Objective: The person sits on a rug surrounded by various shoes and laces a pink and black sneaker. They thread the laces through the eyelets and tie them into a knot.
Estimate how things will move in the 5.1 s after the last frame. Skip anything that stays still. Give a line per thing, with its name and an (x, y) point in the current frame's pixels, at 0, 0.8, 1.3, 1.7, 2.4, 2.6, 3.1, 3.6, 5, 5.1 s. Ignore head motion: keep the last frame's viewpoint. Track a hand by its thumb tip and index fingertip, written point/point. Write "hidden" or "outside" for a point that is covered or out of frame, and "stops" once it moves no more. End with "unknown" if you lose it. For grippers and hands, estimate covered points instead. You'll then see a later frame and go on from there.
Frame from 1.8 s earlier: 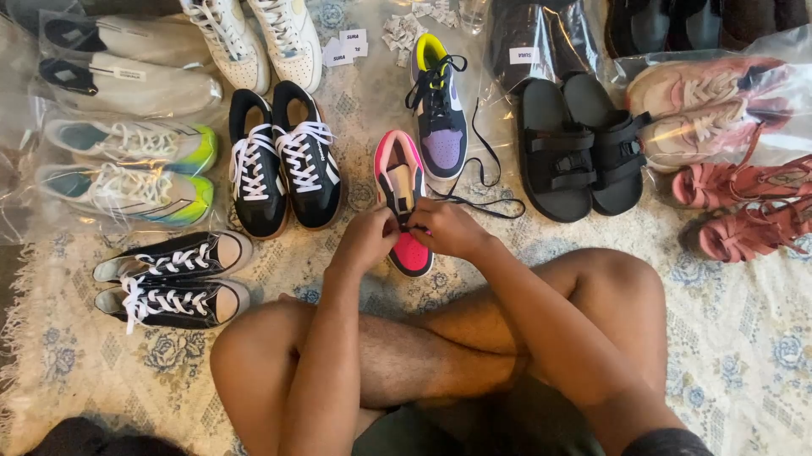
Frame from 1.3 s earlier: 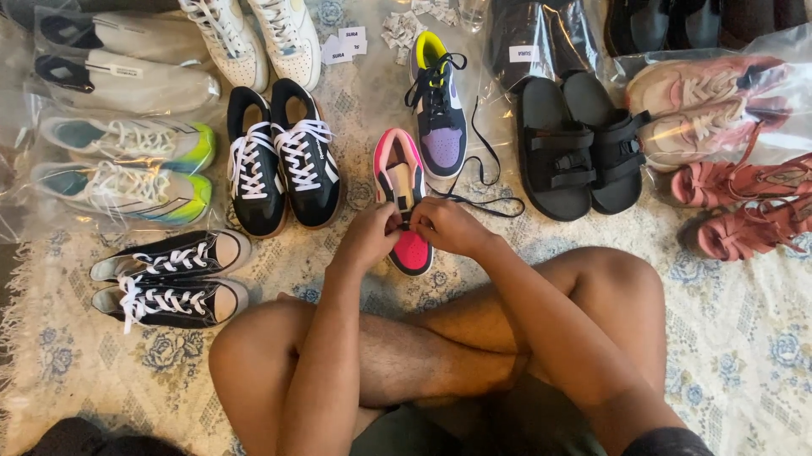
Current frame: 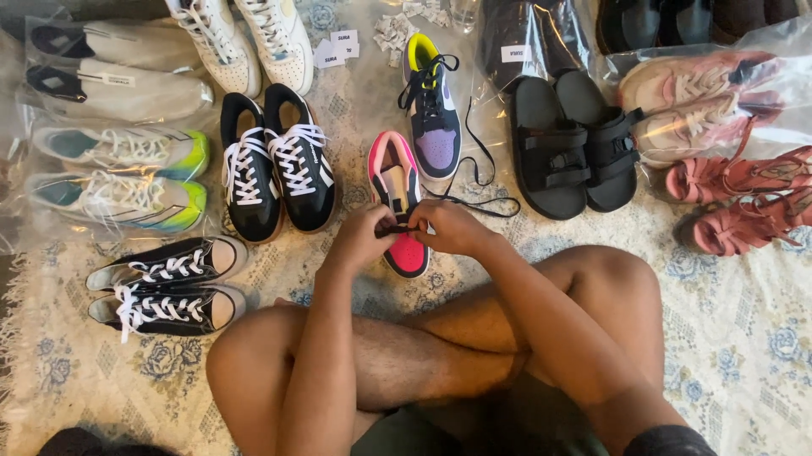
left hand: (397, 238)/(395, 226) (388, 235)/(388, 226) (391, 227)/(391, 221) (396, 226)/(395, 219) (398, 222)/(406, 214) (398, 224)/(403, 220) (394, 223)/(395, 219) (389, 220)/(393, 214) (396, 227)/(388, 222) (396, 227)/(389, 221)
right hand: (415, 235)/(414, 229) (417, 227)/(416, 222) (423, 224)/(423, 223) (418, 218)/(413, 214) (424, 219)/(418, 219) (417, 220)/(416, 218) (411, 216)/(413, 213) stops

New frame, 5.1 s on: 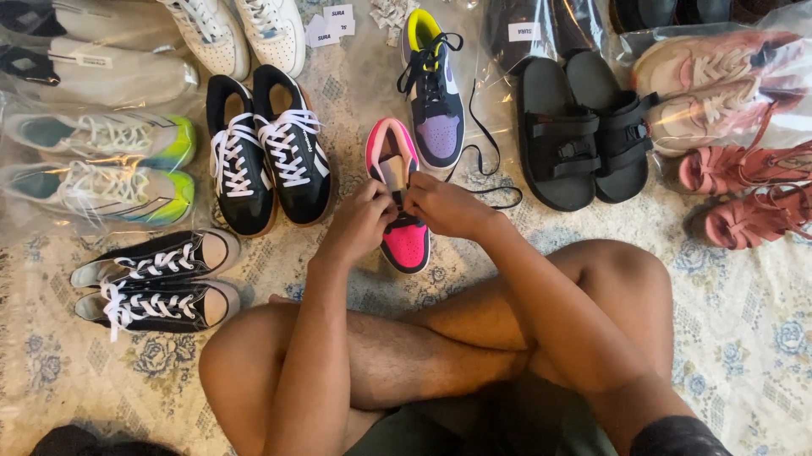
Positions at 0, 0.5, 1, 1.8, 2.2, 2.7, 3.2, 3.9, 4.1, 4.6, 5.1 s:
black shoelace: (464, 189) (464, 188) (463, 188) (481, 183) (484, 179) (470, 187) stops
right hand: (408, 214)/(416, 211) (410, 216)/(412, 212) (406, 212)/(409, 209) (421, 225)/(408, 204) (426, 214)/(413, 193) (409, 222)/(409, 209) (405, 224)/(416, 221) (404, 219)/(409, 217) stops

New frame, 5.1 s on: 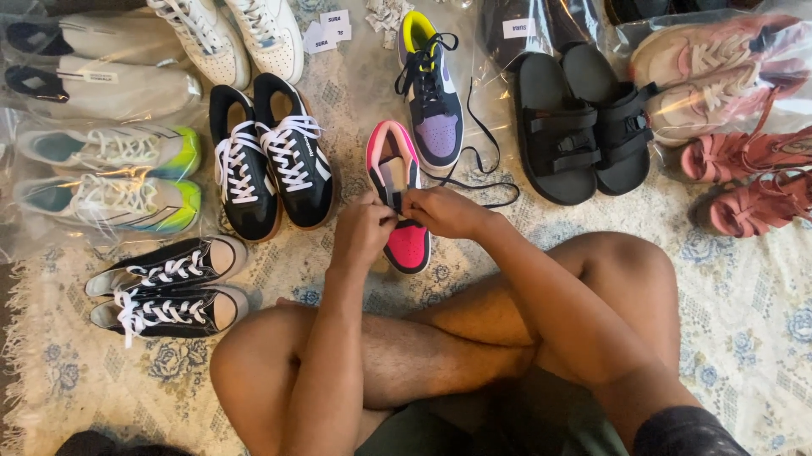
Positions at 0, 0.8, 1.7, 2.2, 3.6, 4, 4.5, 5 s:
black shoelace: (464, 185) (464, 185) (466, 185) (470, 183) (463, 183) (476, 170) (436, 196) (469, 154)
left hand: (396, 219)/(391, 223) (395, 223)/(397, 224) (398, 218)/(398, 216) (401, 223)/(395, 218) (404, 235)/(383, 162) (409, 236)/(383, 160) (395, 197)/(395, 189) (408, 196)/(396, 193)
right hand: (405, 215)/(408, 211) (406, 213)/(406, 208) (406, 212)/(407, 210) (410, 218)/(409, 197) (410, 210)/(408, 202) (413, 206)/(411, 186) (434, 207)/(437, 192) (395, 189)/(402, 185)

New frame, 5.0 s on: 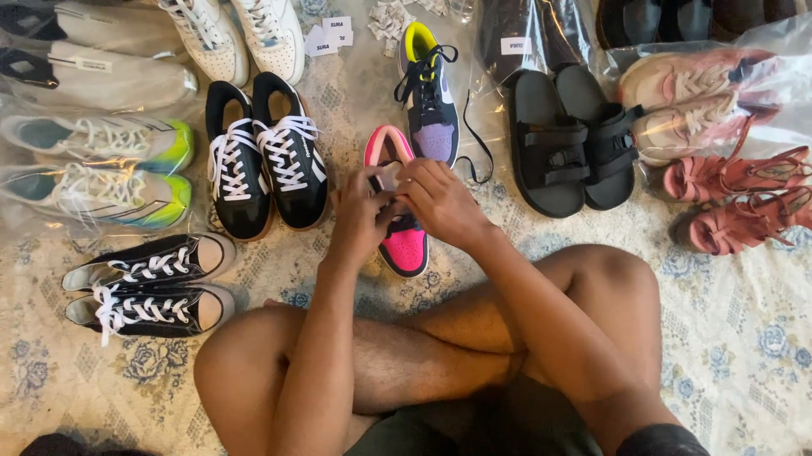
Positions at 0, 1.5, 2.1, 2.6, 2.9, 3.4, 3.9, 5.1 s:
black shoelace: (467, 165) (409, 152) (411, 216) (402, 214) (396, 205) (408, 202) (430, 187) (399, 202)
left hand: (404, 203)/(393, 199) (353, 168)/(362, 175) (389, 213)/(369, 160) (422, 236)/(359, 176) (423, 235)/(362, 176) (398, 213)/(388, 212) (394, 213)/(385, 221) (281, 74)/(286, 124)
right hand: (393, 195)/(400, 191) (455, 149)/(453, 139) (421, 230)/(416, 208) (414, 210)/(412, 208) (393, 197)/(394, 196) (438, 183)/(438, 200) (465, 150)/(459, 171) outside/(572, 8)

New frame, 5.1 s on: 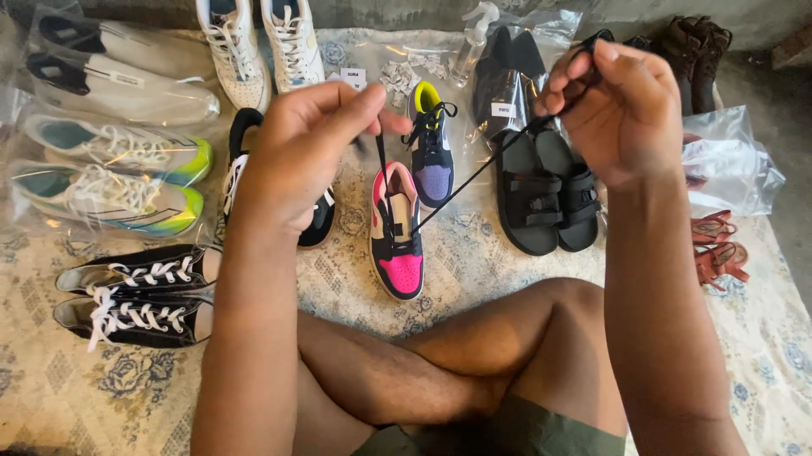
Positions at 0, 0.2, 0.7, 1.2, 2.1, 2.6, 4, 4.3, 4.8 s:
pink and black sneaker: (397, 231) (397, 231) (397, 231) (397, 231) (410, 256) (407, 229) stops
black shoelace: (444, 203) (457, 201) (458, 201) (440, 227) (450, 211) (441, 214) (460, 205) (453, 205) (453, 208)
left hand: (381, 96)/(373, 133) (410, 51)/(415, 94) (447, 17)/(455, 28) (344, 184)/(332, 180) (485, 188)/(468, 113) (411, 290)/(408, 293) (438, 255)/(416, 239) (425, 235)/(418, 231) (400, 239)/(412, 235)
right hand: (597, 51)/(576, 80) (616, 23)/(576, 53) (503, 32)/(465, 83) (469, 193)/(467, 185) (411, 244)/(421, 254) (481, 174)/(474, 183) (507, 156)/(495, 166) (494, 165)/(483, 175) (516, 157)/(504, 166)

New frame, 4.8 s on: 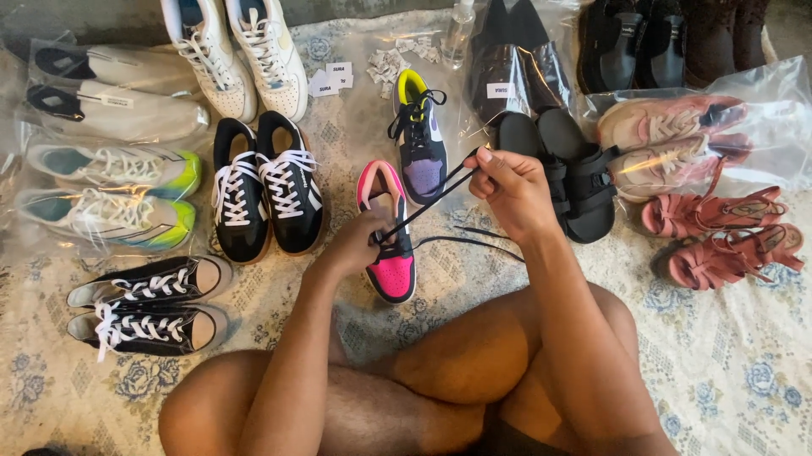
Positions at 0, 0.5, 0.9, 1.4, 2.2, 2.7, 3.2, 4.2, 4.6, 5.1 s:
black shoelace: (425, 209) (436, 207) (418, 234) (392, 215) (379, 224) (373, 225) (388, 242) (402, 234) (388, 239) (391, 237)
left hand: (378, 243)/(391, 237) (436, 232)/(436, 236) (396, 271)/(393, 287) (353, 233)/(365, 236) (329, 231)/(341, 238) (312, 207)/(317, 239) (317, 249)/(312, 246) (392, 231)/(390, 233) (364, 226)/(361, 232) (350, 230)/(347, 234)
right hand: (483, 150)/(470, 161) (460, 163)/(459, 176) (437, 195)/(430, 202) (427, 207)/(416, 196) (414, 225)/(408, 218) (410, 229)/(405, 218) (411, 232)/(404, 224) (401, 230)/(404, 220) (401, 236)/(396, 230) (424, 245)/(439, 239)

